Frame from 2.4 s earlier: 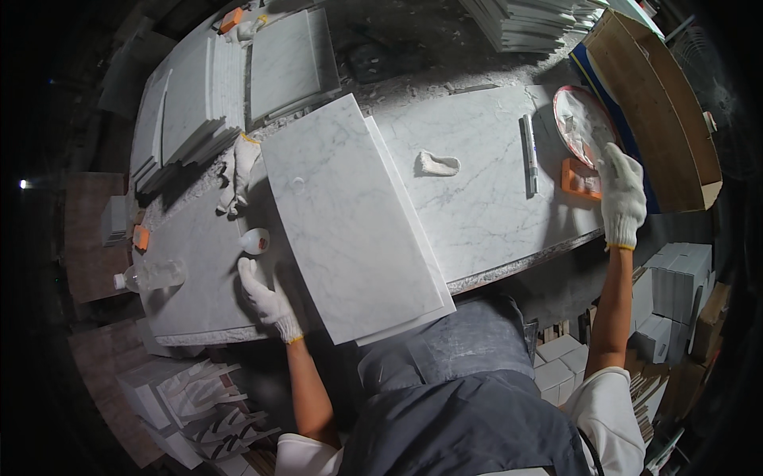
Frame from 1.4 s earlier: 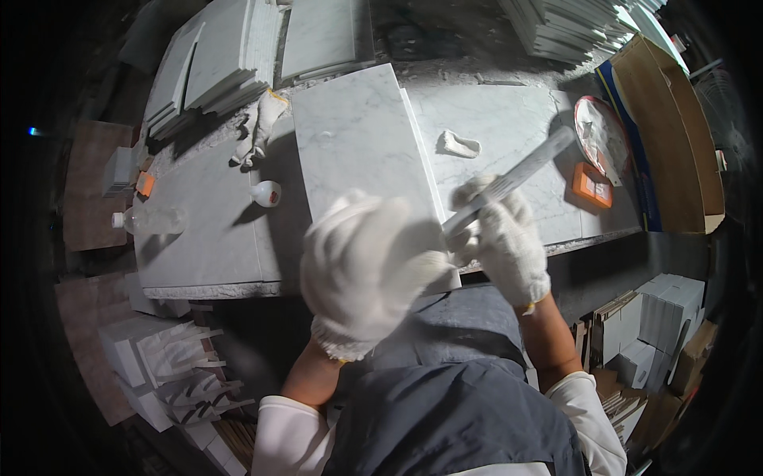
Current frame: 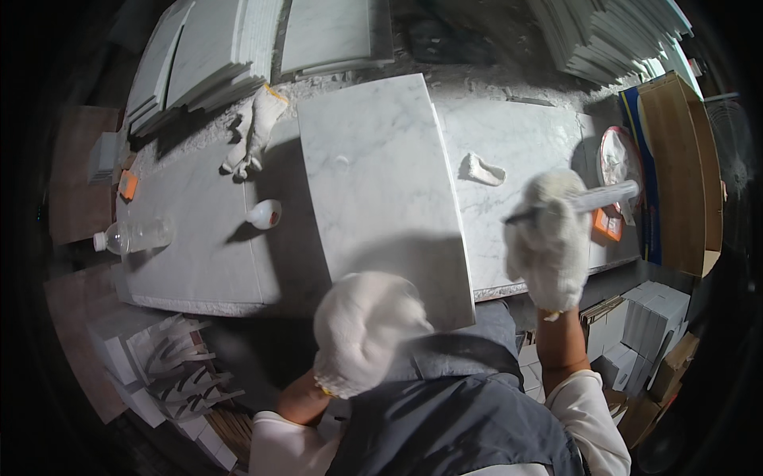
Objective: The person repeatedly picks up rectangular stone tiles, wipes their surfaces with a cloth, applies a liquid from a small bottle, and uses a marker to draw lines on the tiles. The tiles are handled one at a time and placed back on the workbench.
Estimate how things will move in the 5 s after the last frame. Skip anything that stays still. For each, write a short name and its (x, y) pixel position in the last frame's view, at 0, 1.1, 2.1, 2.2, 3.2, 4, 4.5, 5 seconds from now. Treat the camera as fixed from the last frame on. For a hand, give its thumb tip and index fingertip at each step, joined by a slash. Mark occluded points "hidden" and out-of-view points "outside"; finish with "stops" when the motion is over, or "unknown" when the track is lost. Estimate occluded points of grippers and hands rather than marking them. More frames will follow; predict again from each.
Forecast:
white marker pen: (578, 202) (504, 138) (544, 225) (546, 233) (552, 265) (542, 283) (513, 313) (516, 294)
left hand: (408, 292)/(403, 286) (450, 329)/(449, 292) (438, 267)/(423, 226) (427, 241)/(411, 202) (384, 234)/(357, 188) (419, 320)/(405, 295) (445, 333)/(435, 310) (445, 326)/(445, 294)
right hand: (564, 190)/(535, 182) (436, 111)/(449, 103) (506, 204)/(526, 173) (512, 217)/(532, 187) (542, 255)/(543, 227) (521, 285)/(504, 259) (481, 332)/(464, 296) (488, 296)/(469, 289)

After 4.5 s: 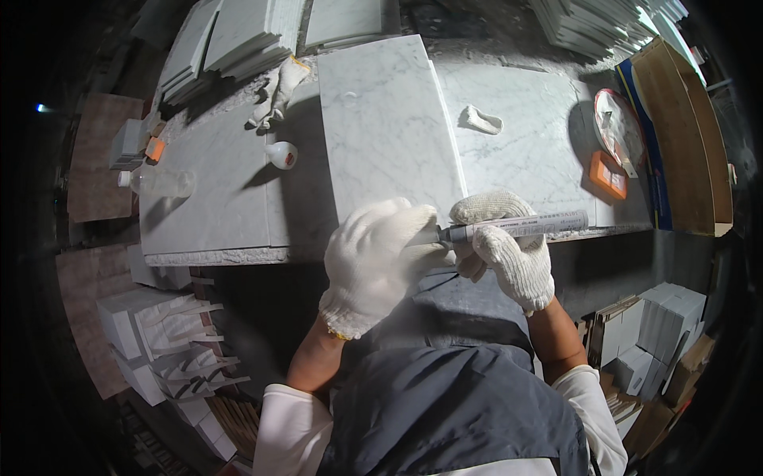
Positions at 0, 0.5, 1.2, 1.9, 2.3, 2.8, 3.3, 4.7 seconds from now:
white marker pen: (510, 227) (514, 216) (563, 148) (538, 146) stops
flat metal scraper blade: (625, 157) (625, 157) (625, 157) (625, 157) (594, 133) (536, 96) (449, 60) (350, 91)
left hand: (441, 247)/(429, 213) (443, 248)/(441, 208) (310, 116)/(330, 86) (377, 125)/(353, 77) (368, 178)/(405, 148) (450, 228)/(461, 172) (478, 266)/(496, 208) (426, 227)/(412, 193)
right hand: (474, 230)/(459, 207) (485, 212)/(467, 213) (536, 157)/(549, 148) (536, 169)/(555, 144) (610, 134)/(625, 116) (626, 122)/(624, 117) (492, 64)/(492, 50) (381, 98)/(363, 82)

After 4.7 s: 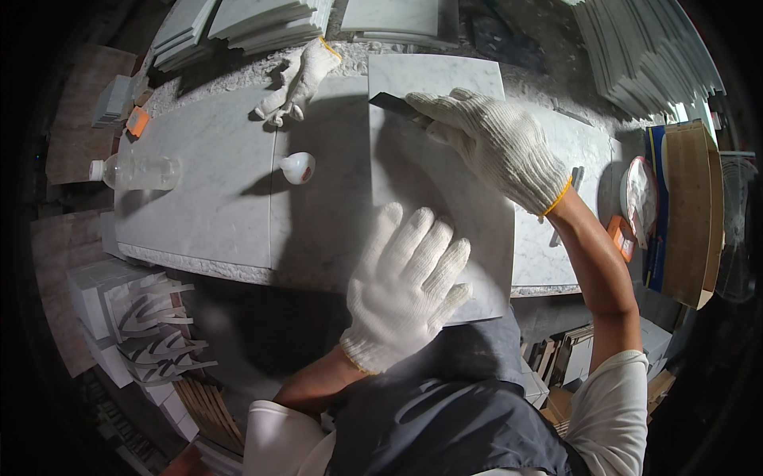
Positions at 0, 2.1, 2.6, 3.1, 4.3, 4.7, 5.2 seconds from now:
flat metal scraper blade: (399, 106) (571, 234) (575, 242) (580, 244) (641, 210) (640, 228) (640, 228)
small white cloth: (526, 169) (526, 169) (526, 169) (526, 169) (526, 169) (524, 163) (449, 141)
left hand: (466, 290)/(456, 249) (499, 260)/(507, 235) (478, 283)/(530, 257) (412, 238)/(451, 198) (440, 166)/(423, 118) (436, 251)/(422, 211) (443, 277)/(439, 245)
right hand: (440, 128)/(421, 102) (577, 251)/(566, 227) (567, 255)/(572, 224) (567, 265)/(560, 249) (640, 217)/(655, 200) (532, 176)/(538, 162) (488, 145)/(483, 114)

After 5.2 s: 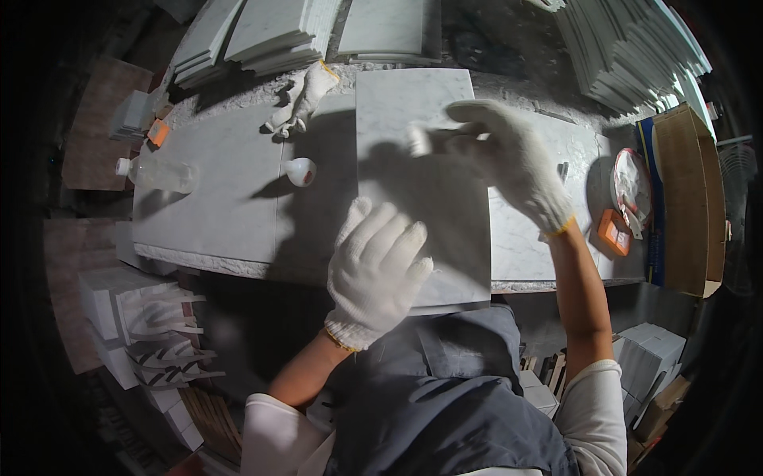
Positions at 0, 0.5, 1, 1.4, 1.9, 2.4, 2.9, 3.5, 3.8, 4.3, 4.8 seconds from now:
white marble tile: (422, 186) (422, 186) (422, 186) (422, 186) (422, 186) (419, 186) (418, 186) (396, 184) (402, 187) (400, 185) (372, 176)
small white cloth: (422, 139) (382, 137) (508, 120) (502, 172) stops
left hand: (424, 262)/(419, 231) (427, 262)/(419, 229) (418, 248)/(408, 212) (446, 154)/(433, 98) (399, 327)/(403, 306) (355, 251)/(345, 226) (365, 243)/(343, 218) (357, 213)/(344, 209) (361, 224)/(358, 226) (352, 226)/(353, 219) (320, 232)/(311, 220)
right hand: (459, 141)/(455, 115) (392, 127)/(403, 124) (516, 133)/(515, 127) (559, 188)/(561, 166) (530, 264)/(527, 244) (479, 263)/(491, 224) (483, 259)/(492, 225) (449, 283)/(461, 248) (457, 285)/(470, 251) (475, 286)/(473, 266) (519, 265)/(508, 259)

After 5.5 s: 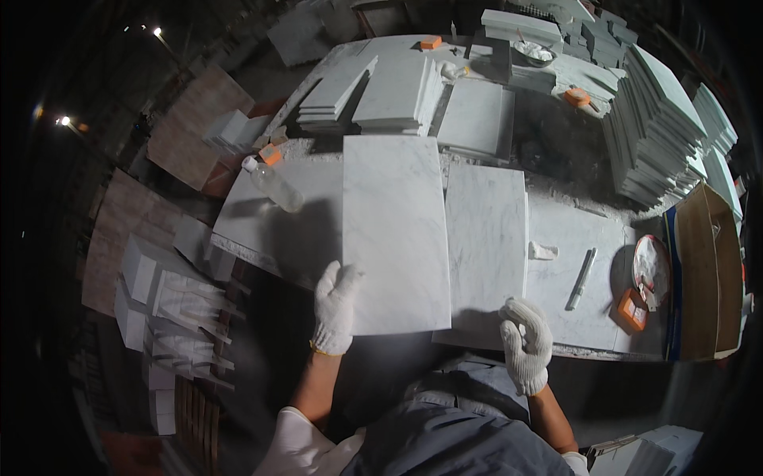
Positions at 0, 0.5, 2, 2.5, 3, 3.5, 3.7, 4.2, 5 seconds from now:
white marble tile: (395, 232) (387, 231) (490, 250) (542, 182) (642, 136) (676, 119) (676, 113) (664, 97) (661, 102)
left hand: (357, 266)/(342, 260) (346, 263)/(348, 262) (449, 273)/(446, 270) (465, 246)/(471, 224) (481, 253)/(478, 232) (475, 259)/(473, 237) (469, 256)/(465, 245) (481, 262)/(474, 248) (476, 266)/(478, 245)
right hand: (506, 324)/(512, 307) (499, 321)/(503, 304) (525, 288)/(524, 272) (598, 235)/(599, 216) (693, 158)/(680, 153) (707, 128)/(698, 134) (704, 117)/(694, 125) (696, 98)/(688, 110) (698, 95)/(701, 97)

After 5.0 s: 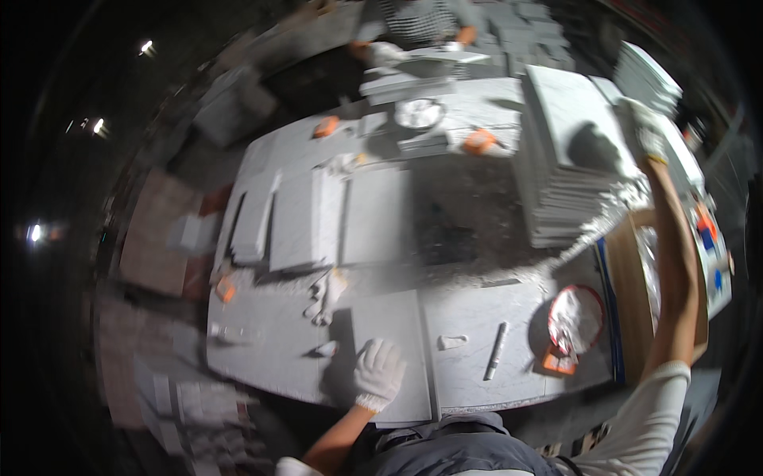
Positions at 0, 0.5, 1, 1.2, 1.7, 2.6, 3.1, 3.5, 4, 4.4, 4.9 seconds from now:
white marble tile: (572, 119) (576, 138) (576, 138) (576, 138) hidden hidden hidden hidden hidden hidden hidden
left hand: (400, 364)/(396, 350) (403, 361)/(399, 347) (422, 326)/(423, 296) (405, 303)/(395, 272) (409, 443)/(418, 420) (371, 414)/(364, 403) (411, 322)/(406, 287) (415, 452)/(422, 431) (365, 401)/(358, 388) (388, 337)/(372, 316) (347, 396)/(348, 391)
right hand: (617, 105)/(622, 101) (536, 255)/(525, 231) (490, 379)/(486, 373) (503, 373)/(499, 365) (464, 402)/(463, 392) (468, 403)/(475, 387) (475, 413)/(479, 399) (471, 404)/(471, 396) (472, 398)/(464, 400) (474, 398)/(468, 397) (471, 394)/(468, 390)

